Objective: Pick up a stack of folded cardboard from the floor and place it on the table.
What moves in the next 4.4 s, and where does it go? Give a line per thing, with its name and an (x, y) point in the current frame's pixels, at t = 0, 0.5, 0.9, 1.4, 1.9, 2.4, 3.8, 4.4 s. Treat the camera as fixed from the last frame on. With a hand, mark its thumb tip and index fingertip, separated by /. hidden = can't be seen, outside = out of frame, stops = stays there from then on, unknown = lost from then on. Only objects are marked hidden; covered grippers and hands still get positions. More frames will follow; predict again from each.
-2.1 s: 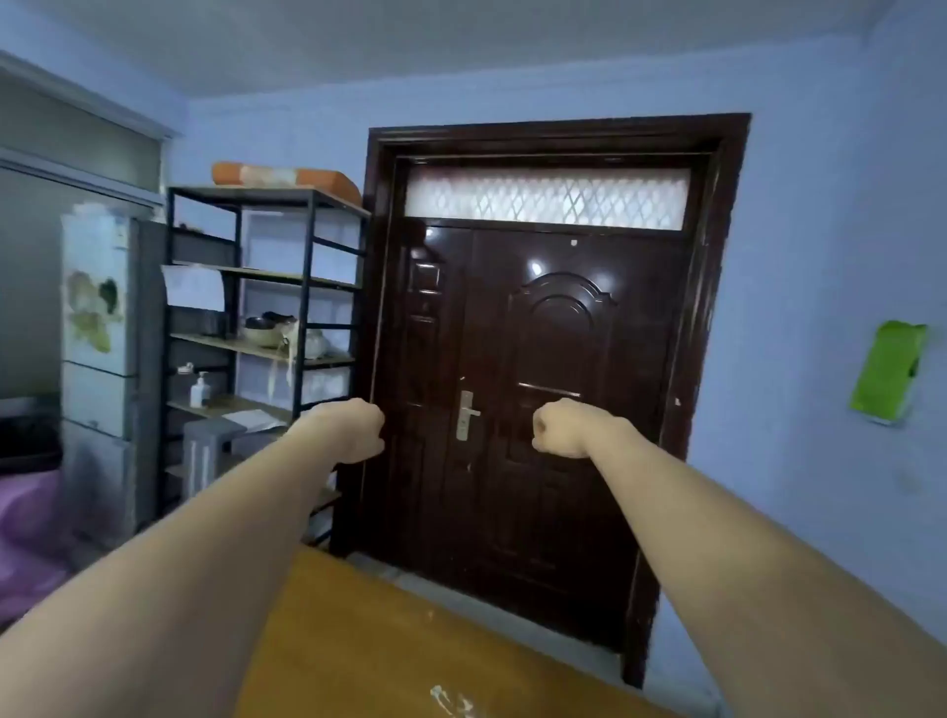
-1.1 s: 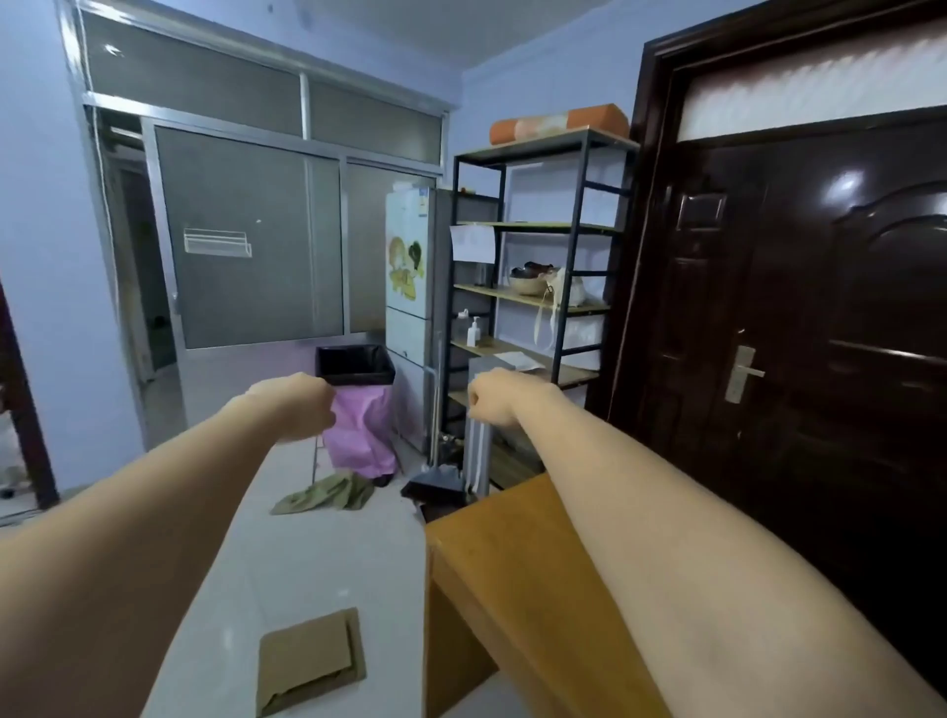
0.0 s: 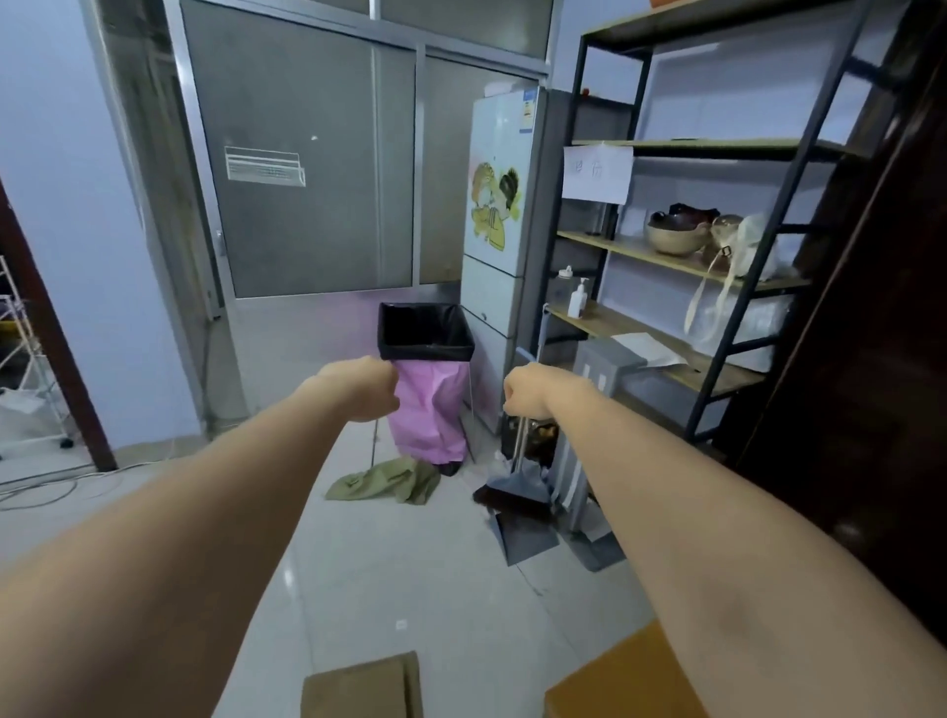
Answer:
stack of flattened cardboard: (363, 693) (363, 693) (363, 693) (363, 693) (361, 716) outside (417, 249) (463, 183)
left hand: (388, 391)/(380, 392) (333, 359)/(328, 362) (332, 449)/(327, 454) (332, 611)/(328, 619) (327, 704)/(305, 704) outside (380, 212)/(352, 216) (406, 142)/(386, 158)
right hand: (512, 398)/(524, 405) (416, 371)/(421, 376) (393, 446)/(397, 451) (394, 607)/(396, 616) (390, 687)/(405, 680) (392, 706)/(422, 690) (457, 229)/(478, 241) (509, 152)/(544, 168)

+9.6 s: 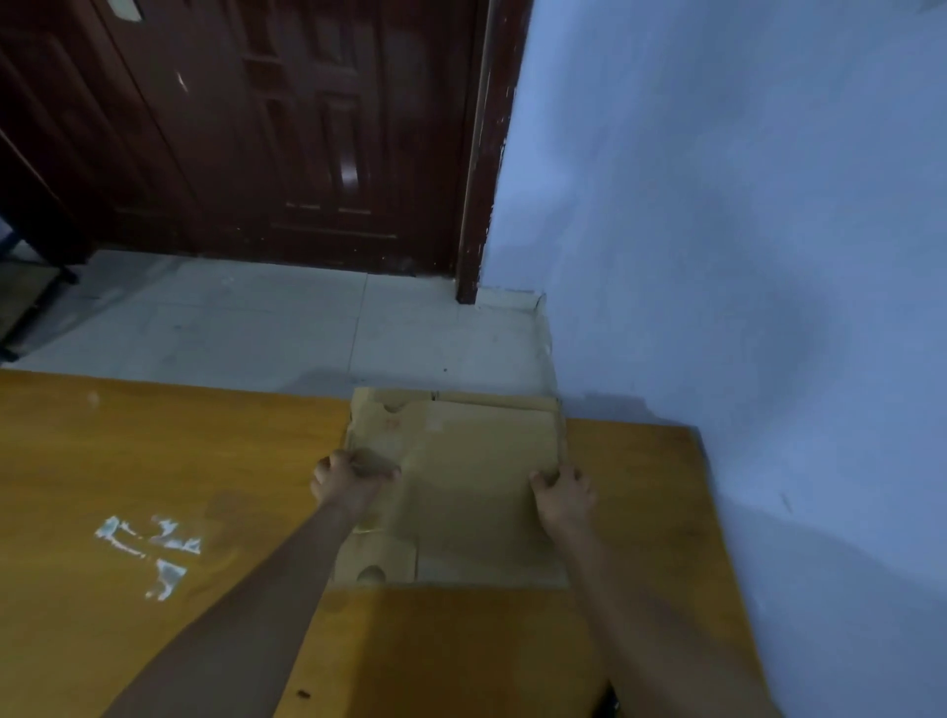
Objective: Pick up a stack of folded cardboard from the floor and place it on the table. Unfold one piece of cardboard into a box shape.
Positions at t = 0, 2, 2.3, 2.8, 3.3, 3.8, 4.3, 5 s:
stack of flattened cardboard: (456, 486) (433, 552) stops
left hand: (398, 472)/(348, 458) outside outside outside outside outside (217, 702)/(258, 696) outside
right hand: (533, 471)/(560, 466) outside outside outside outside outside outside/(465, 697) outside

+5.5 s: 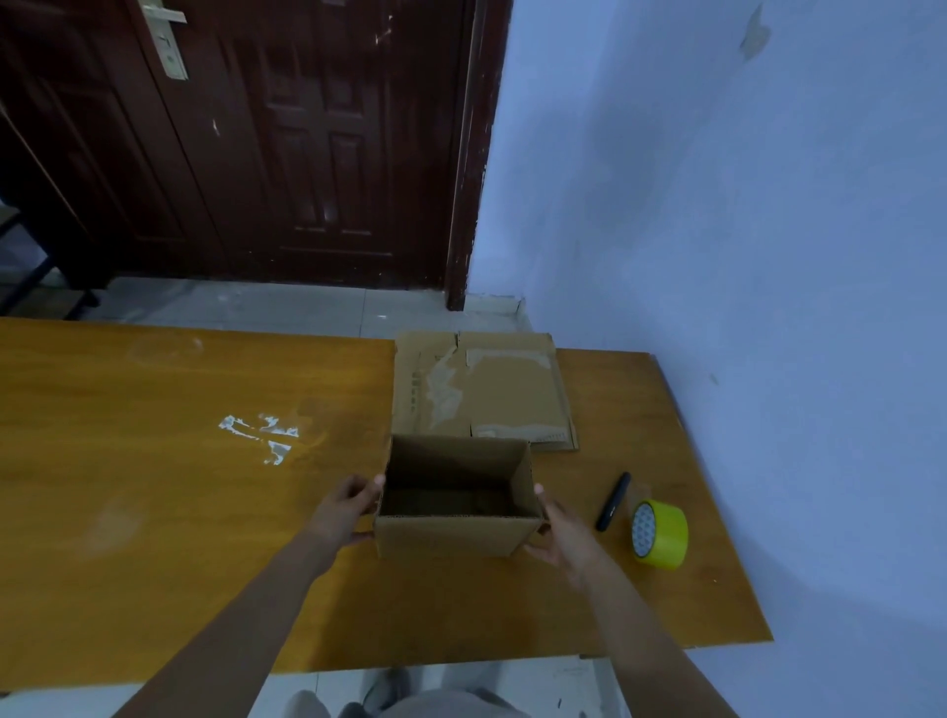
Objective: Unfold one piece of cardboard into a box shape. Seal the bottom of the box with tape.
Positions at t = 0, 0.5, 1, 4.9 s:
left hand: (383, 477)/(378, 494) (403, 487)/(379, 490) (402, 483)/(375, 492) unknown
right hand: (532, 486)/(529, 494) (500, 497)/(520, 503) (494, 494)/(514, 492) unknown

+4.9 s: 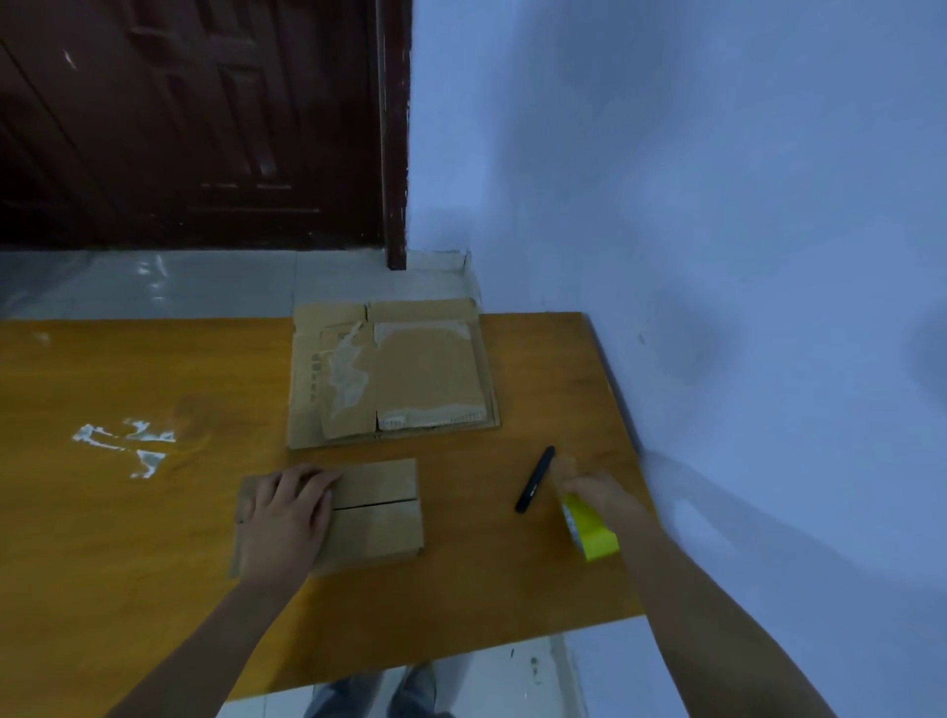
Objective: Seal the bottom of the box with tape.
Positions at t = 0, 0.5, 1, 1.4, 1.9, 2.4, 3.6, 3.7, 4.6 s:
small brown cardboard box: hidden (339, 516) (314, 545) (314, 545) (314, 545) (314, 545) (314, 545) (323, 530) (330, 527)
yellow roll of packing tape: hidden (554, 502) (386, 524) (390, 518) (404, 506) (387, 491) (527, 503) (526, 501) (530, 515)

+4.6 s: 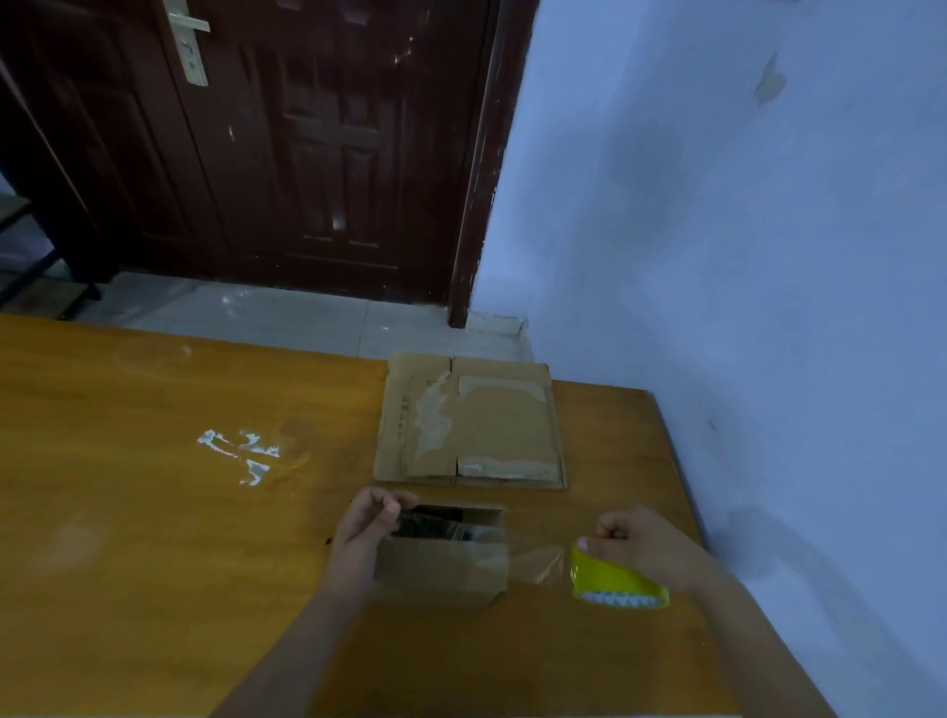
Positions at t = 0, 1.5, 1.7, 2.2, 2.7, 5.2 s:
small brown cardboard box: (436, 554) (419, 565) (418, 566) (418, 564) (417, 564) (343, 526)
yellow roll of packing tape: (618, 576) (571, 573) (601, 593) (547, 590) (533, 584) (423, 609)
left hand: (402, 504)/(398, 518) (345, 513)/(374, 528) (343, 513)/(369, 530) (329, 511)/(347, 507) (326, 513)/(346, 513) (263, 455)/(260, 449)
right hand: (573, 540)/(619, 554) (531, 542)/(565, 552) (547, 557)/(583, 564) (519, 541)/(551, 573) (503, 538)/(529, 572) (423, 549)/(433, 585)

